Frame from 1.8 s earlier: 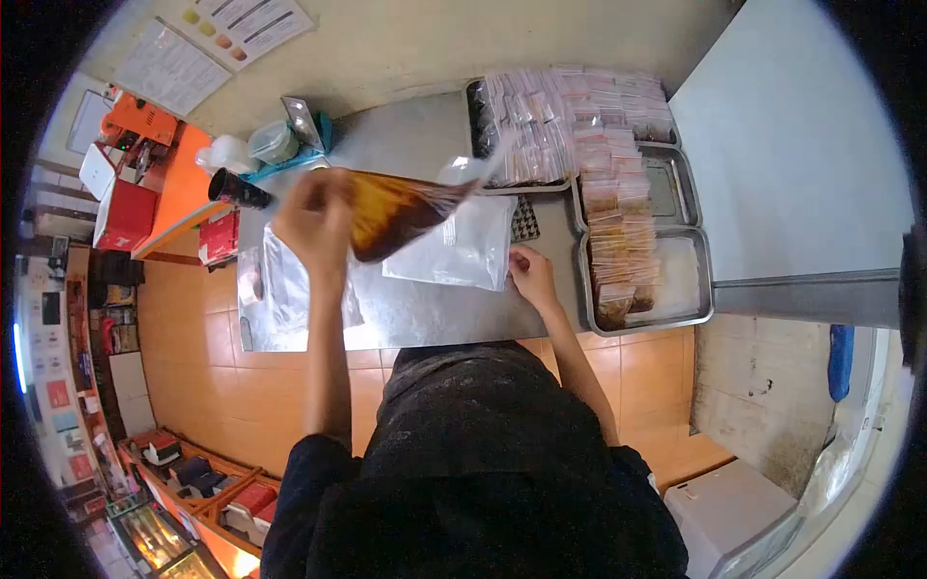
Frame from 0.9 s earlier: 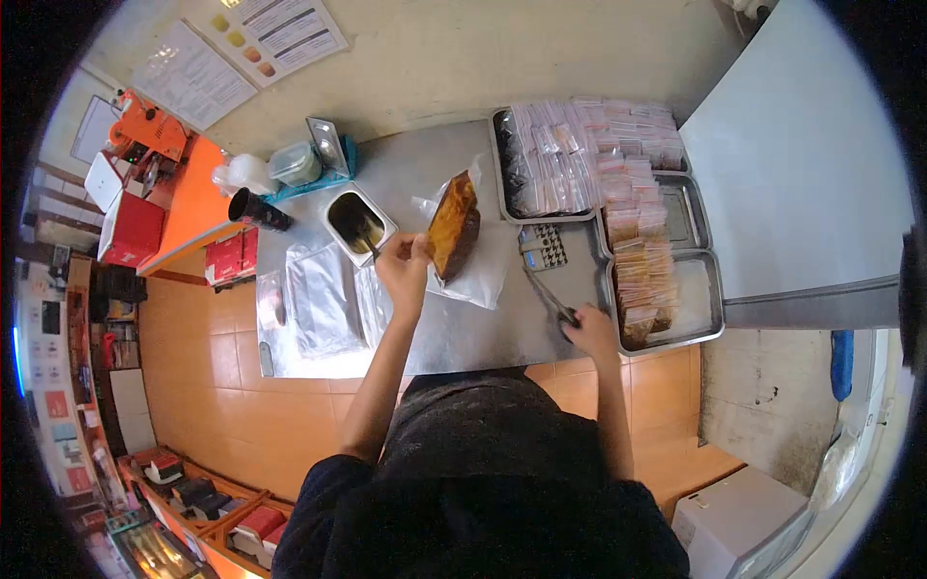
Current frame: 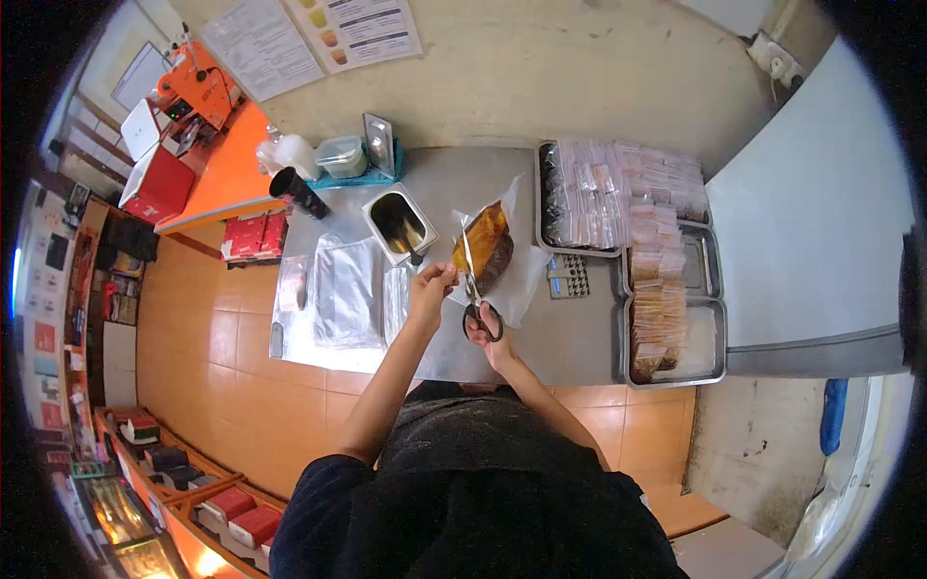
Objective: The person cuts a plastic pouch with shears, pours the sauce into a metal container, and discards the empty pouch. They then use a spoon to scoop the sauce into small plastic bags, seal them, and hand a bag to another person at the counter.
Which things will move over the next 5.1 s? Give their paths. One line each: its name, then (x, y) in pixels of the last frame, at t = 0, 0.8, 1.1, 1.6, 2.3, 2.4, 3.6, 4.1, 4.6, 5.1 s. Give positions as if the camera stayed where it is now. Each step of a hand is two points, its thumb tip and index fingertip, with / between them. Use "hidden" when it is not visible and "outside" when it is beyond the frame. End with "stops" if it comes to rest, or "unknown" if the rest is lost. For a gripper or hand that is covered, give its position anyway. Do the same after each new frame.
plastic pouch of brown sauce: (485, 246) (477, 244) (481, 248) (478, 263) (460, 261) (458, 266) (444, 263) (414, 266) (423, 248) (426, 244)
black-handled scissors: (475, 297) (465, 286) (472, 286) (490, 253) (532, 307) stops
black spoon: (408, 246) (408, 246) (408, 246) (408, 246) (408, 246) (408, 246) (366, 232) (360, 226) stops
left hand: (452, 265)/(454, 269) (458, 273)/(459, 274) (459, 282)/(469, 273) (459, 299)/(464, 295) (436, 291)/(451, 283) (424, 288)/(440, 280) (374, 248)/(374, 244) (384, 252)/(418, 250) (389, 245)/(427, 239) (375, 245)/(422, 235)
right hand: (487, 304)/(472, 327) (480, 295)/(463, 312) (484, 285)/(463, 303) (495, 252)/(489, 277) (489, 244)/(472, 218) (491, 240)/(480, 235) (473, 236)/(463, 235) (418, 225)/(419, 223) (424, 209)/(426, 210) (427, 207)/(432, 206)

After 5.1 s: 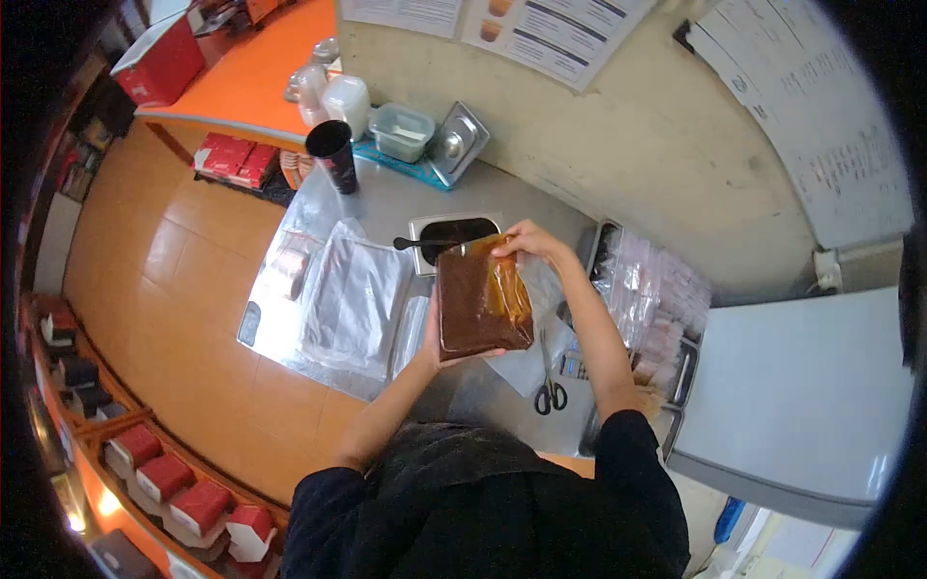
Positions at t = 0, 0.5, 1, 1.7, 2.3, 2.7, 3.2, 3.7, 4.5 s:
plastic pouch of brown sauce: (484, 298) (480, 294) (488, 294) (481, 301) (471, 293) (470, 292) (468, 290) (476, 297) (464, 292)
left hand: (435, 285)/(488, 291) (437, 288)/(480, 287) (448, 285)/(490, 279) (447, 299)/(479, 293) (441, 292)/(462, 301) (449, 295)/(458, 302) (443, 304)/(449, 311) (440, 310)/(448, 314) (465, 314)/(459, 305)
right hand: (494, 253)/(494, 250) (496, 235)/(515, 229) (561, 295)/(537, 298) (543, 323)/(515, 293) (495, 321)/(476, 319) (470, 310)/(468, 303) (491, 312)/(485, 312) (507, 337)/(499, 334) (466, 336)/(475, 299)

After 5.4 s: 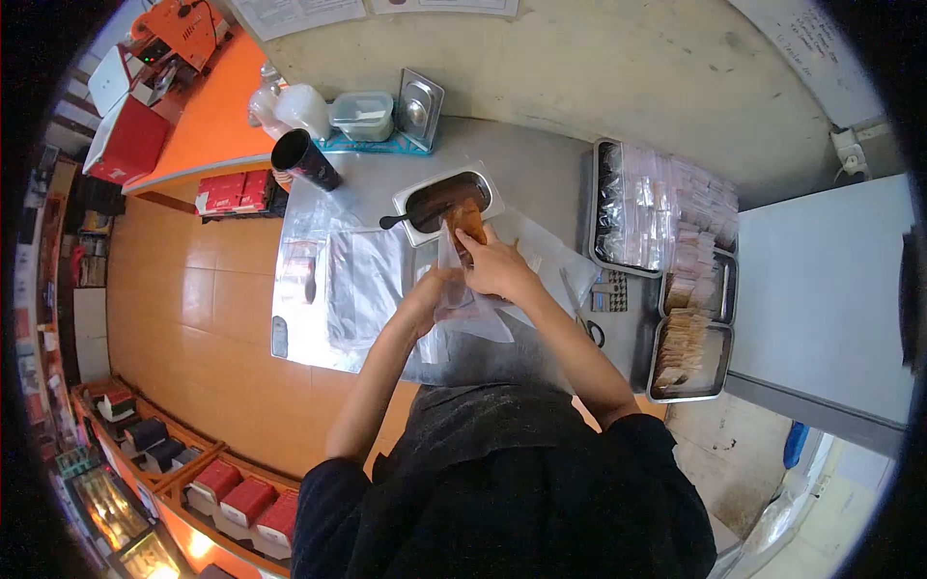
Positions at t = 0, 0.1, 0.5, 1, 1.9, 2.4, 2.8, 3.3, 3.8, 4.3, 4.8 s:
left hand: (458, 266)/(470, 268) (455, 266)/(468, 270) (444, 263)/(463, 263) (458, 265)/(470, 270) (450, 292)/(455, 288) (456, 289)/(454, 273) (467, 297)/(453, 277) (475, 287)/(466, 285) (454, 275)/(459, 295) (459, 280)/(461, 299) (458, 287)/(461, 306)
right hand: (465, 277)/(460, 225) (467, 273)/(463, 222) (486, 275)/(500, 233) (476, 254)/(480, 261) (442, 282)/(446, 281) (444, 254)/(453, 261) (454, 228)/(459, 243) (463, 218)/(465, 237) (458, 270)/(453, 279) (453, 251)/(455, 251) (448, 228)/(459, 228)

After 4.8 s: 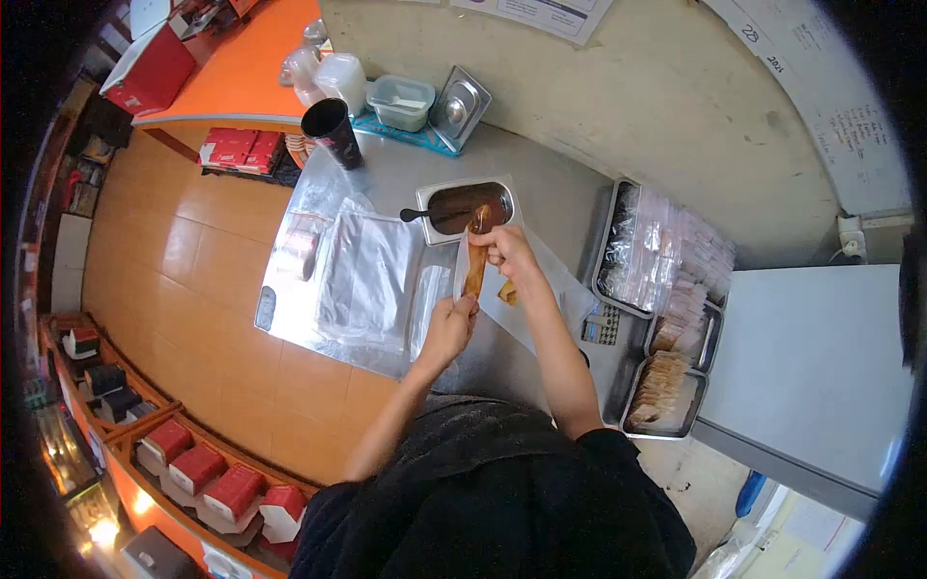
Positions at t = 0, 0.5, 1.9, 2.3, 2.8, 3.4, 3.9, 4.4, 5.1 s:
plastic pouch of brown sauce: (475, 261) (477, 263) (515, 294) (524, 311) (518, 315) (498, 349) (495, 340) (525, 294) (509, 321)
black-handled scissors: (584, 358) (584, 358) (575, 349) (582, 377) (591, 368) (593, 381) stops
flat translucent white plastic bag: (545, 289) (545, 289) (545, 289) (545, 289) (546, 304) (537, 292) (530, 288) (527, 305) (520, 340)
left hand: (473, 295)/(472, 314) (480, 303)/(476, 315) (497, 337)/(487, 308) (503, 348)/(515, 319) (508, 313)/(495, 264) (506, 322)/(516, 292) (502, 293)/(500, 275) (515, 302)/(499, 281) (506, 334)/(497, 300)
right hand: (469, 234)/(480, 236) (474, 233)/(479, 239) (573, 354)/(591, 341) (564, 397)/(594, 378) (569, 373)/(587, 367) (514, 326)/(528, 302) (514, 351)/(527, 314) (523, 318)/(525, 314) (582, 403)/(605, 389)

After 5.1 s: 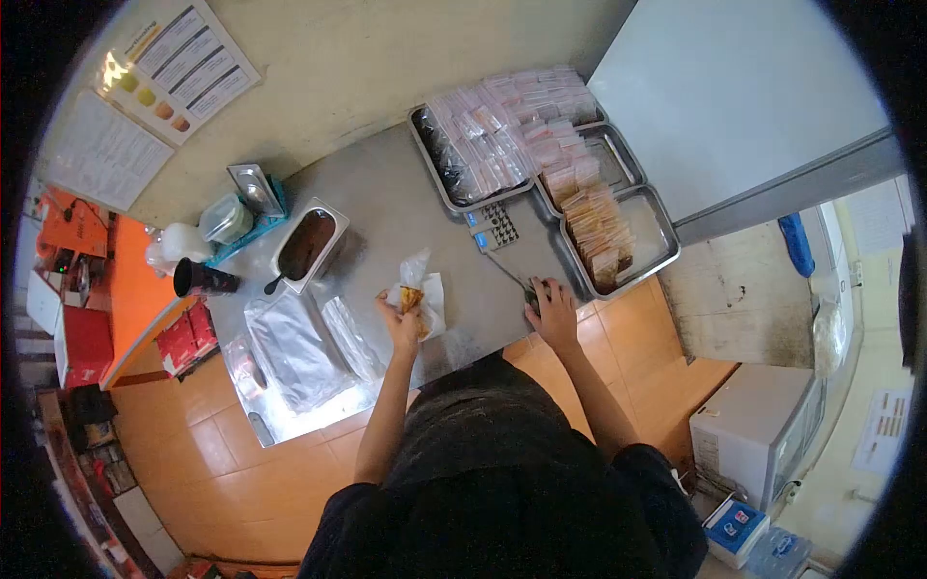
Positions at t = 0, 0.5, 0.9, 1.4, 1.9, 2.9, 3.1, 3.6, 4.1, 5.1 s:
plastic pouch of brown sauce: (410, 294) (417, 301) (418, 297) (418, 303) (435, 315) (338, 562) (301, 561) (187, 528) (117, 488) (105, 376)
black-handled scissors: (523, 285) (541, 242) (528, 205) (528, 205) hidden hidden hidden hidden hidden hidden
flat translucent white plastic bag: (426, 301) (431, 309) (432, 305) (433, 313) (449, 323) (342, 550) (305, 549) (196, 519) (122, 480) (110, 380)
small calculator: (491, 227) (491, 227) (491, 227) (490, 224) (526, 212) hidden hidden hidden hidden hidden
narrow clear plastic bag: (349, 337) (349, 337) (349, 337) (349, 337) (349, 337) (347, 333) (357, 342) (144, 471) (131, 500) hidden
green trash bin lid: hidden hidden hidden hidden hidden hidden hidden (90, 361) (90, 361) (95, 317)
left hand: (416, 306)/(388, 287) (418, 310)/(417, 291) (417, 309)/(420, 291) (418, 314)/(420, 298) (437, 329)/(433, 312) (336, 562)/(321, 560) (299, 560)/(288, 559) (188, 530)/(182, 520) (118, 488)/(116, 483) (103, 377)/(105, 378)
right hand: (530, 306)/(537, 277) (530, 258)/(545, 244) (525, 255)/(539, 233) (493, 243)/(512, 214) (513, 232)/(529, 211) (355, 362)/(360, 354) (350, 373)/(361, 361) (151, 488)/(149, 487) (119, 489)/(115, 481) (93, 330)/(96, 328)

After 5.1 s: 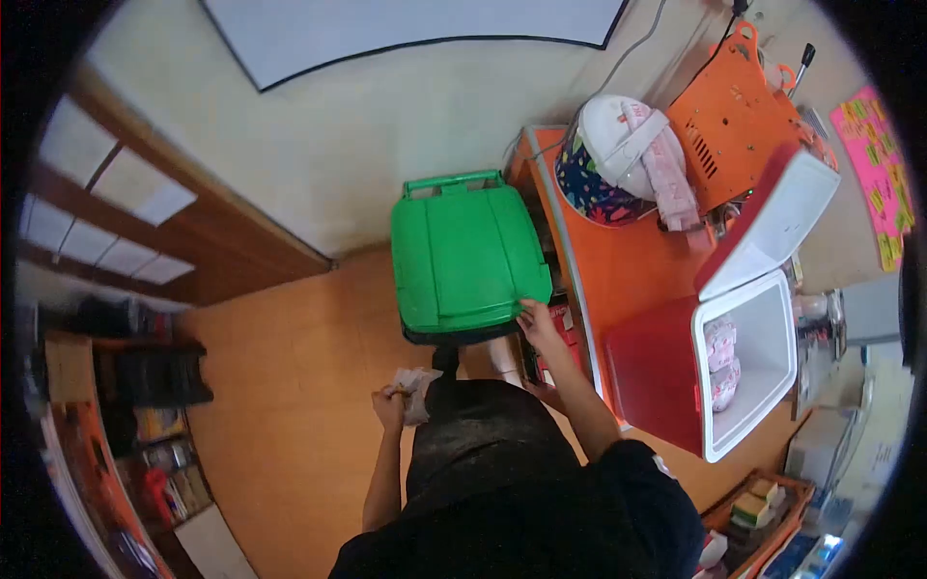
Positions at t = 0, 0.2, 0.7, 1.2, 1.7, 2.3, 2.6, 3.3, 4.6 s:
plastic pouch of brown sauce: (407, 388) (404, 319) hidden hidden hidden hidden hidden hidden hidden
flat translucent white plastic bag: (417, 397) (412, 325) hidden hidden hidden hidden hidden hidden hidden
green trash bin lid: (468, 258) (466, 221) (469, 205) (492, 302) (492, 302) hidden hidden hidden hidden
left hand: (397, 390)/(397, 390) (404, 327)/(403, 322) (448, 311)/(453, 304) (470, 411)/(461, 404) (663, 480)/(667, 482) (782, 489)/(786, 486) (808, 465)/(813, 459) (831, 387)/(833, 382) (832, 352)/(825, 350)
right hand: (523, 295)/(523, 293) (544, 237)/(535, 233) (522, 209)/(542, 199) (571, 418)/(566, 398) (712, 505)/(729, 492) (785, 477)/(780, 469) (819, 451)/(817, 439) (837, 404)/(836, 406) (842, 332)/(840, 332)

